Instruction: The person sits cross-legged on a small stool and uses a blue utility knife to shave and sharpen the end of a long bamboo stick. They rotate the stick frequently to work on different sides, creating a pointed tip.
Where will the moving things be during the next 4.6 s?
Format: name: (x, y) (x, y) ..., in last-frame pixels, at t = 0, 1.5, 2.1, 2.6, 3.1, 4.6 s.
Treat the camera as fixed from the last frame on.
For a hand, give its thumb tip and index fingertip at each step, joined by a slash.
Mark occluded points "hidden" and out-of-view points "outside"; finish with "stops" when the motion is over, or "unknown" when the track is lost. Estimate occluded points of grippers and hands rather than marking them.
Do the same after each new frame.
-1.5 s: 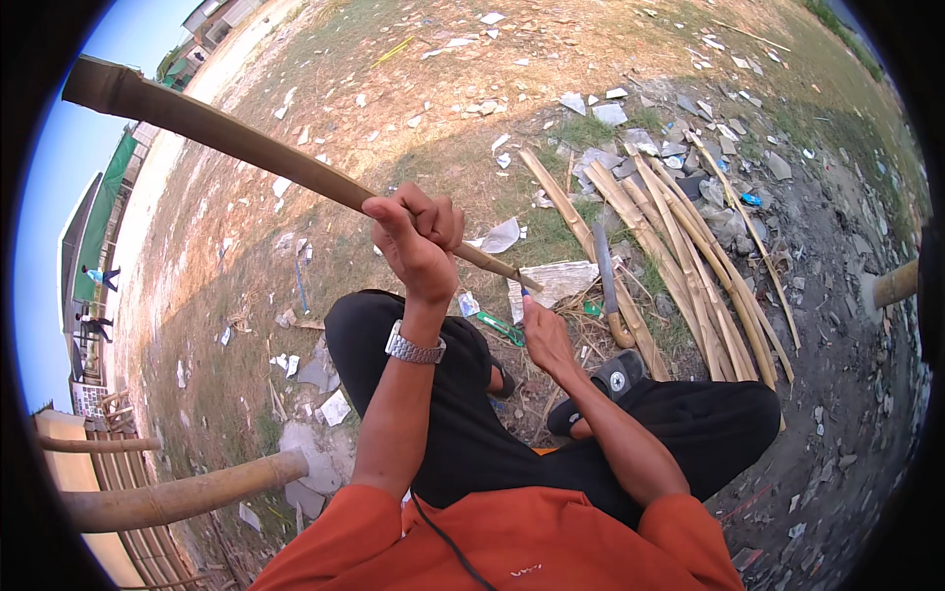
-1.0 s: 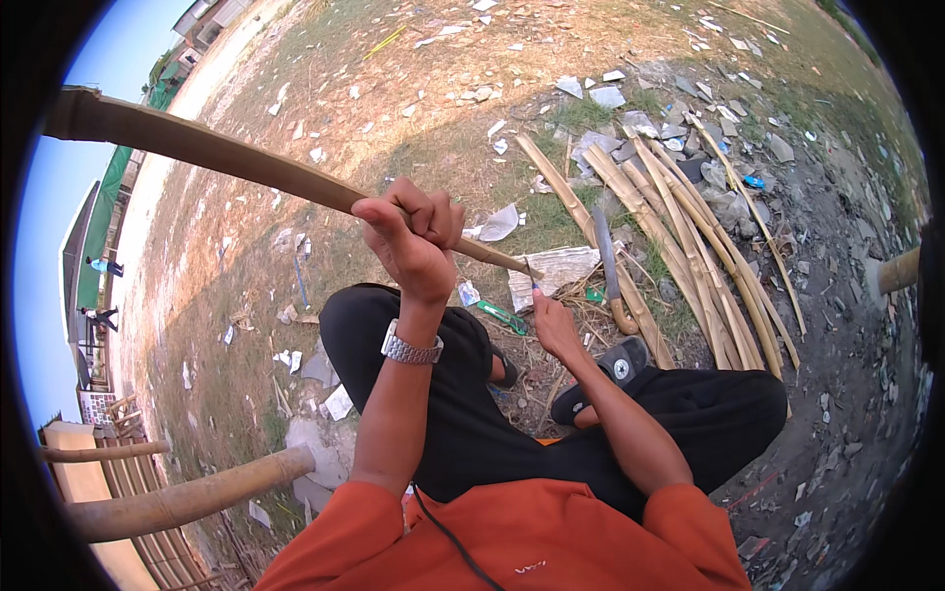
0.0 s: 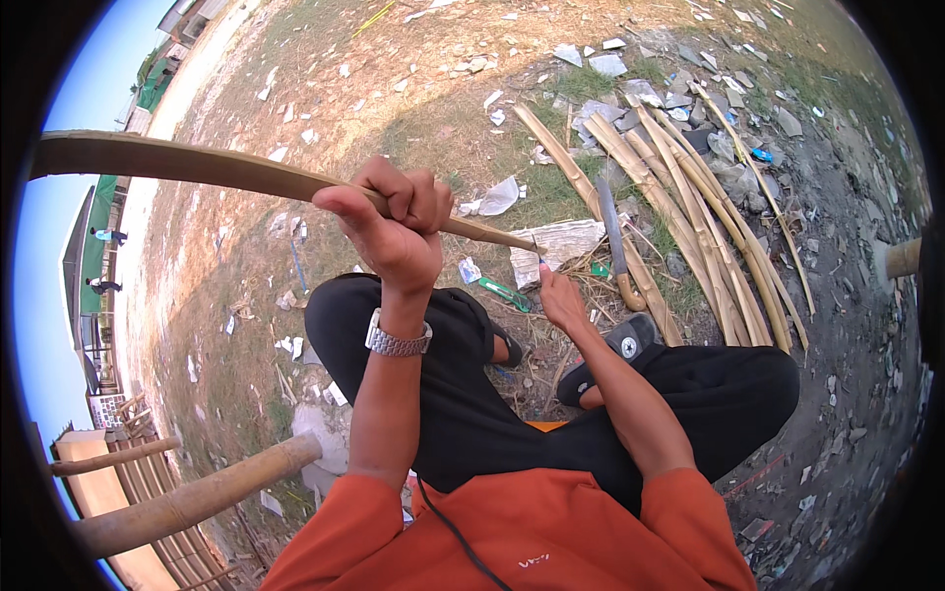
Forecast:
blue utility knife: (542, 262) (512, 250) (538, 266) (549, 271) (548, 267) (539, 261)
split bamboo stick: (362, 201) (334, 199) (366, 198) (370, 201) (347, 192) (349, 177)
left hand: (304, 202)/(390, 210) (288, 190)/(356, 206) (305, 192)/(382, 206) (321, 202)/(399, 209) (335, 208)/(410, 216) (340, 192)/(408, 214)
right hand: (546, 264)/(549, 287) (519, 256)/(521, 280) (540, 268)/(539, 288) (550, 267)/(553, 284) (550, 265)/(554, 283) (539, 267)/(541, 287)

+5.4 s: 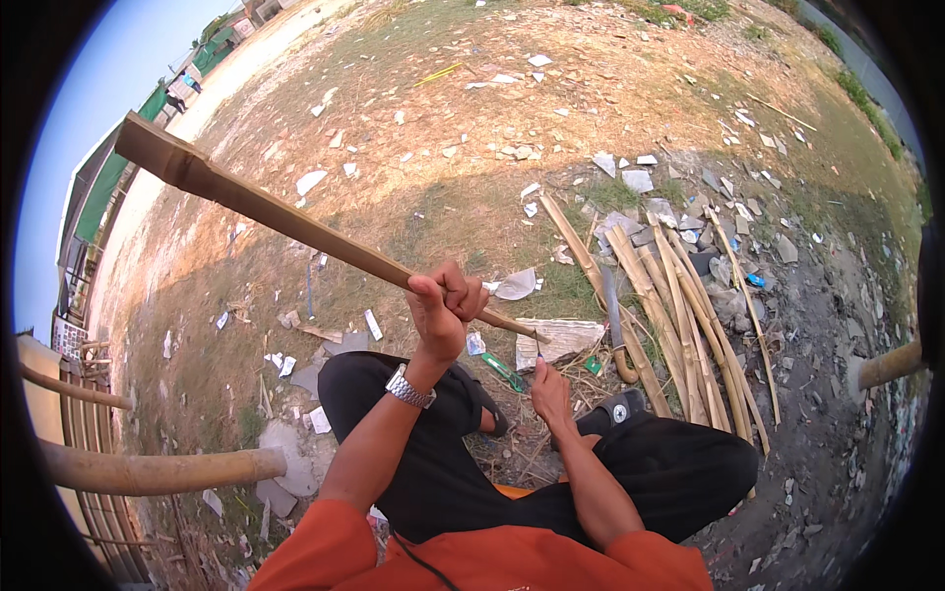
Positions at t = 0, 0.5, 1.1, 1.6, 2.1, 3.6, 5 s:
blue utility knife: (539, 358) (544, 354) (546, 352) (550, 352) (562, 344) (544, 357) (566, 310)
split bamboo stick: (411, 281) (425, 269) (477, 282) (476, 272) (487, 262) (506, 292) (448, 249)
left hand: (405, 280)/(447, 302) (422, 259)/(462, 287) (443, 256)/(478, 284) (423, 256)/(467, 286) (409, 247)/(453, 276) (419, 270)/(457, 293) (448, 230)/(467, 225)
right hand: (539, 356)/(536, 370) (543, 356)/(540, 370) (546, 357)/(544, 372) (551, 351)/(551, 368) (553, 342)/(560, 357) (546, 358)/(544, 368) (559, 320)/(555, 338)

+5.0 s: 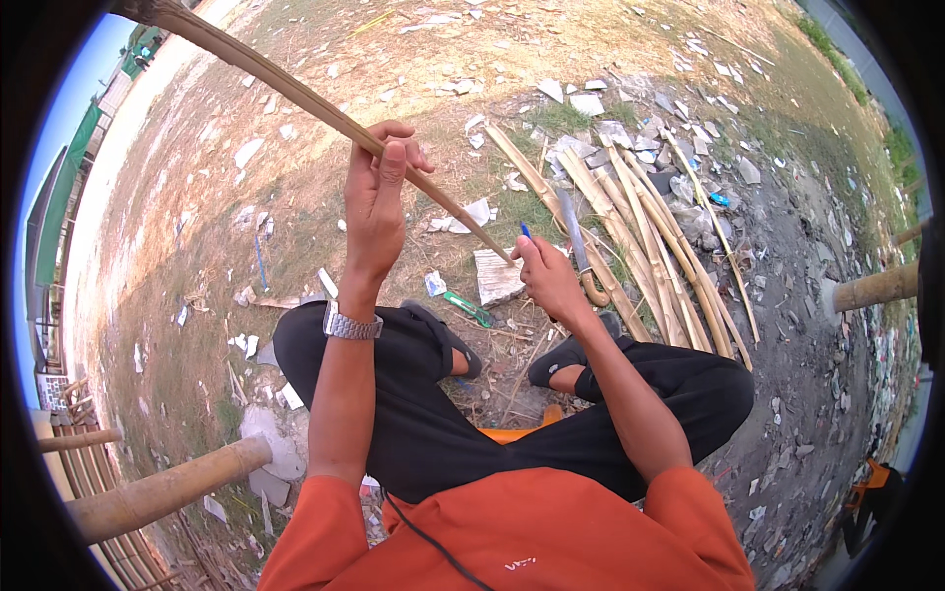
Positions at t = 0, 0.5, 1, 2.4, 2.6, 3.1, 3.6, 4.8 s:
blue utility knife: (526, 232) (486, 207) (513, 219) (652, 257) (650, 270) (728, 277) (833, 290) (558, 253)
split bamboo stick: (376, 148) (358, 124) (358, 135) (668, 202) stops
long split bamboo stick: (684, 239) (684, 239) (684, 239) (684, 239) (684, 239) (713, 271) (818, 288) (379, 128)
left hand: (382, 146)/(404, 141) (413, 146)/(407, 131) (409, 148)/(410, 146) (479, 223)/(474, 203) (488, 225)/(482, 206) (509, 224)/(498, 208) (523, 236)/(511, 227) (287, 55)/(293, 14)
right hand: (519, 243)/(518, 264) (484, 224)/(481, 234) (478, 242)/(496, 225) (649, 267)/(658, 264) (652, 279)/(660, 274) (732, 284)/(739, 285) (822, 302)/(831, 308) (532, 265)/(553, 251)

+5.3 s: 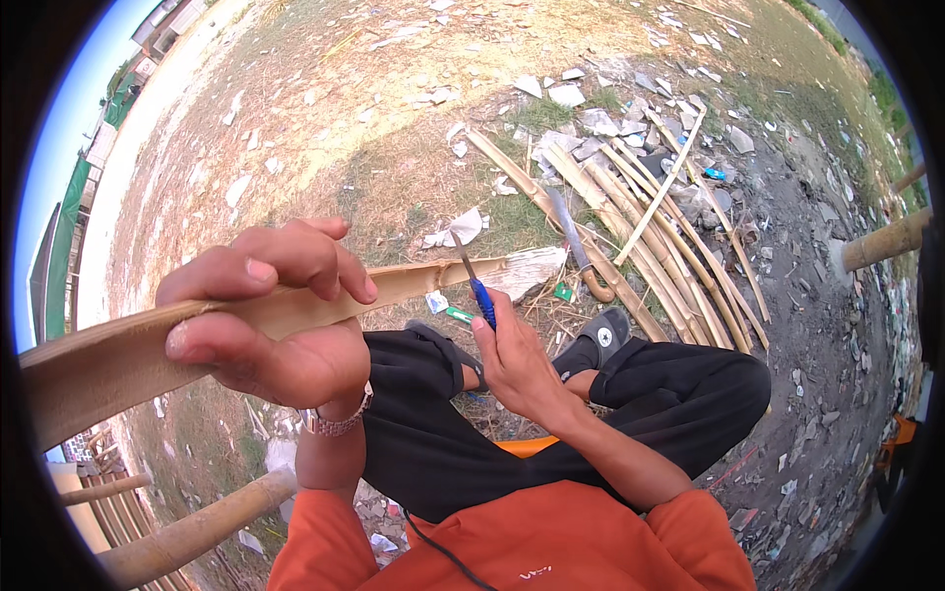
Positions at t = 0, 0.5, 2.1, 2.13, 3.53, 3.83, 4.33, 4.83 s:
blue utility knife: (480, 293) (478, 295) (491, 285) (500, 286) (522, 292) (530, 250) (457, 295) (477, 289)
long split bamboo stick: (332, 300) (376, 327) (373, 333) (379, 329) (367, 329) (326, 297) (334, 320) (349, 321)
left hand: (168, 358)/(242, 259) (201, 477)/(287, 377) (209, 484)/(309, 398) (208, 478)/(311, 393) (181, 449)/(280, 374) (146, 371)/(234, 311) (166, 378)/(245, 309) (178, 393)/(262, 327)
right hand: (479, 321)/(485, 295) (481, 320)/(493, 316) (502, 303)/(511, 300) (503, 303)/(511, 300) (525, 303)/(531, 298) (530, 259)/(538, 253) (457, 309)/(469, 311) (476, 305)/(488, 303)

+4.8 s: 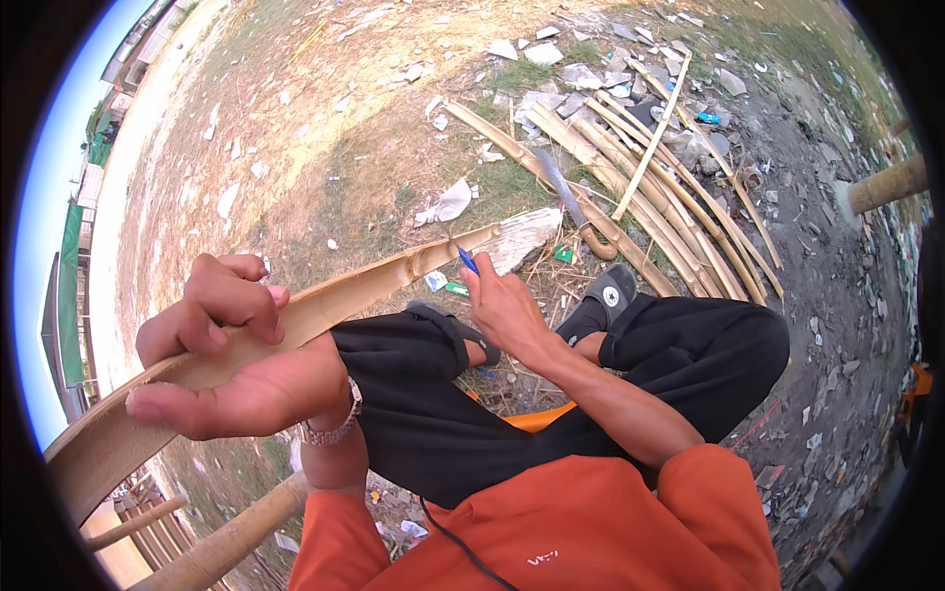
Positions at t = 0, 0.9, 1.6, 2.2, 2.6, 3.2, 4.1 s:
blue utility knife: (467, 259) (470, 255) (537, 275) (470, 241) (515, 258) (483, 243) (491, 238)
long split bamboo stick: (310, 310) (311, 305) (310, 313) (297, 287) (321, 304) (308, 282) (307, 277)
left hand: (132, 405)/(211, 330) (125, 412)/(193, 329) (137, 432)/(201, 347) (114, 372)/(182, 285) (133, 423)/(206, 337) (109, 369)/(186, 307) (111, 375)/(181, 311)
right hand: (467, 275)/(481, 272) (469, 267)/(479, 266) (534, 273)/(545, 276) (472, 253)/(479, 268) (517, 259)/(525, 273) (487, 250)/(495, 264) (493, 243)/(498, 257)

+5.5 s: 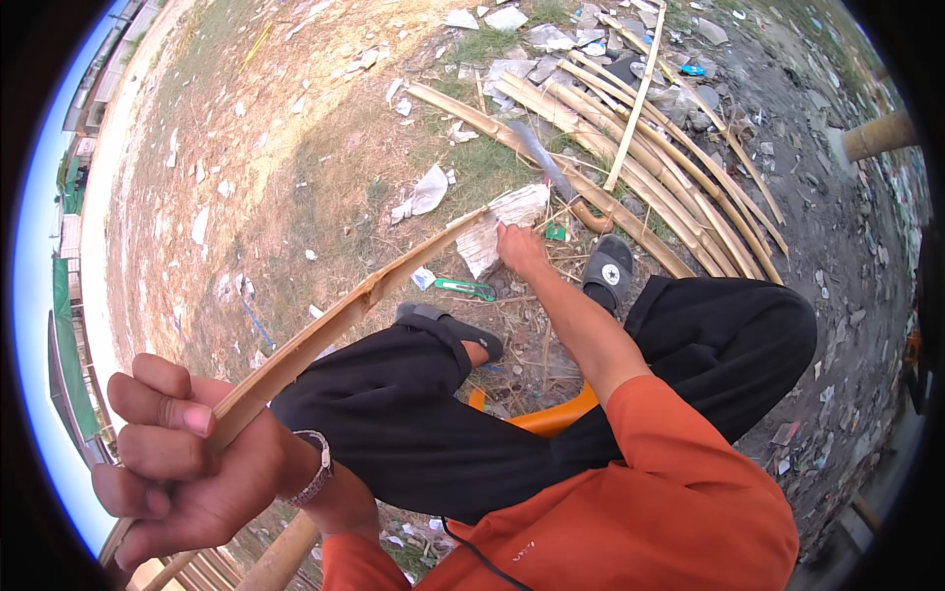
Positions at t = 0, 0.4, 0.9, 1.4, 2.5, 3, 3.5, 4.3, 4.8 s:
blue utility knife: (499, 223) (494, 222) (502, 226) (513, 228) (486, 217) (502, 221) (495, 229) (508, 238) (414, 252)
long split bamboo stick: (288, 361) (276, 345) (283, 328) (288, 335) (281, 332) (302, 330) (300, 337) (309, 341) (253, 371)
left hand: (137, 565)/(160, 487) (108, 525)/(140, 457) (110, 531)/(157, 476) (129, 550)/(173, 481) (104, 516)/(140, 433) (133, 554)/(174, 491) (147, 561)/(184, 507) (149, 570)/(188, 506) (119, 503)/(170, 412)
right hand: (501, 225)/(513, 238) (499, 225)/(507, 242) (506, 229)/(517, 245) (517, 234)/(521, 248) (494, 222)/(500, 237) (507, 222)/(514, 240) (501, 233)/(503, 247) (510, 239)/(517, 252) (426, 267)/(443, 293)

